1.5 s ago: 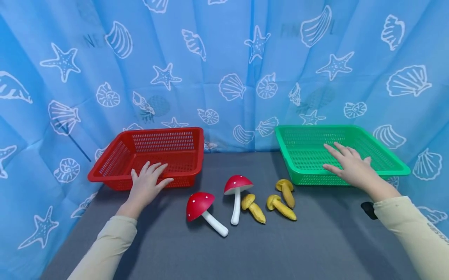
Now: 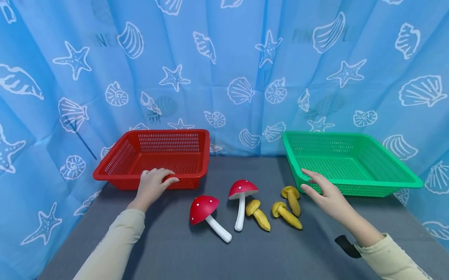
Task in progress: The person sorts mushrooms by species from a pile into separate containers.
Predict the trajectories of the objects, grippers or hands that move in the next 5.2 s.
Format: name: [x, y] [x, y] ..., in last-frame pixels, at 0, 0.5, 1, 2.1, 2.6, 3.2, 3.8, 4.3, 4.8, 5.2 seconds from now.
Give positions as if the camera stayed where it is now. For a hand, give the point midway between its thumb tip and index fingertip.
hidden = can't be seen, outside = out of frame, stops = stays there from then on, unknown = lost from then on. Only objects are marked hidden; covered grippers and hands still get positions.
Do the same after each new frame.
red-capped toy mushroom with white stem: [208, 216] [208, 216] [208, 216] [208, 216] [208, 216] [206, 217] [205, 217] [206, 200] [207, 174] [206, 163]
right hand: [305, 178] [284, 184] [265, 192] [229, 212] [222, 219] [213, 223] [212, 225] [213, 208] [213, 179] [211, 168]

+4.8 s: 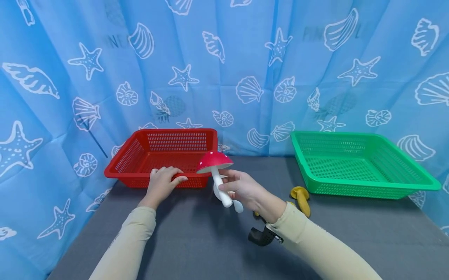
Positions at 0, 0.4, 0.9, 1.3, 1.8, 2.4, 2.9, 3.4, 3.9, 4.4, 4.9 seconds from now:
red-capped toy mushroom with white stem: [216, 173] [214, 162] [209, 155] [203, 149] [197, 147] [189, 160] stops
right hand: [221, 178] [219, 167] [215, 159] [211, 153] [205, 150] [216, 152] [238, 165] [244, 174] [244, 190] [240, 199] [239, 203]

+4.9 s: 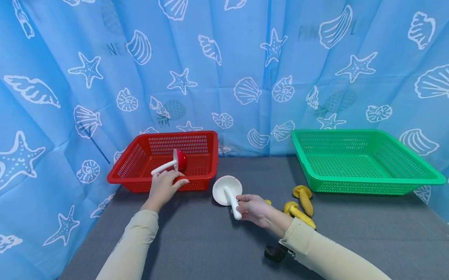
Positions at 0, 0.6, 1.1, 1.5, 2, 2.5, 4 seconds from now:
red-capped toy mushroom with white stem: [229, 194] [233, 193] [235, 180] [232, 170] [223, 159] [217, 155] [201, 162]
right hand: [241, 204] [244, 199] [247, 185] [244, 176] [236, 165] [229, 160] [243, 167]

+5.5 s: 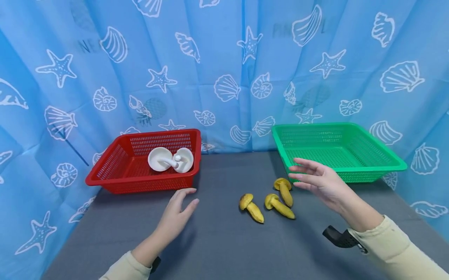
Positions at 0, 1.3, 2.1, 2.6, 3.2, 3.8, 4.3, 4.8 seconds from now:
yellow toy mushroom: [251, 208] [251, 208] [251, 208] [251, 208] [244, 199] [250, 184] [266, 172] [280, 162]
left hand: [203, 195] [235, 207] [255, 214] [255, 211] [249, 203] [255, 191] [270, 179] [286, 168]
right hand: [299, 166] [320, 172] stops

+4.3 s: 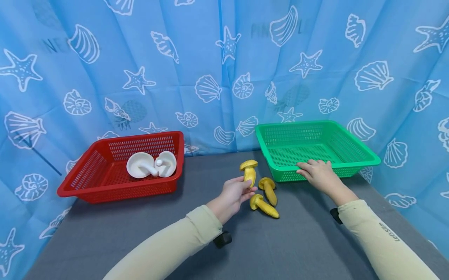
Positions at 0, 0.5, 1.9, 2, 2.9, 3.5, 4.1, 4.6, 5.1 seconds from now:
yellow toy mushroom: [250, 173] [263, 161] [298, 163] [298, 163] [298, 163] [298, 163] [298, 163] [298, 163] hidden
yellow toy mushroom: [264, 206] [264, 206] [264, 206] [264, 206] [264, 206] [264, 206] [260, 203] [256, 196] [252, 184]
left hand: [253, 179] [268, 167] [275, 157] [271, 160] [260, 195] [264, 209] [262, 202] [259, 198] [254, 186]

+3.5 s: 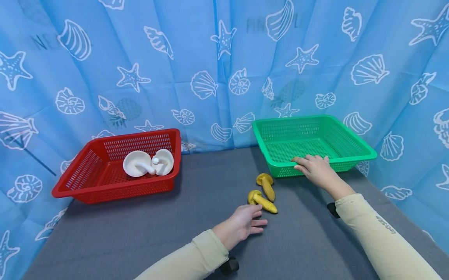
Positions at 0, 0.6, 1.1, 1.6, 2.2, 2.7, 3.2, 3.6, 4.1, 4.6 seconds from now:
yellow toy mushroom: [262, 201] [258, 199] [254, 193] [250, 181] [255, 171] [260, 160] [268, 148] [272, 138] [292, 141] [292, 141]
left hand: [262, 206] [260, 198] [257, 194] [252, 183] [256, 171] [262, 162] [270, 149] [274, 141] [267, 147] [262, 152]

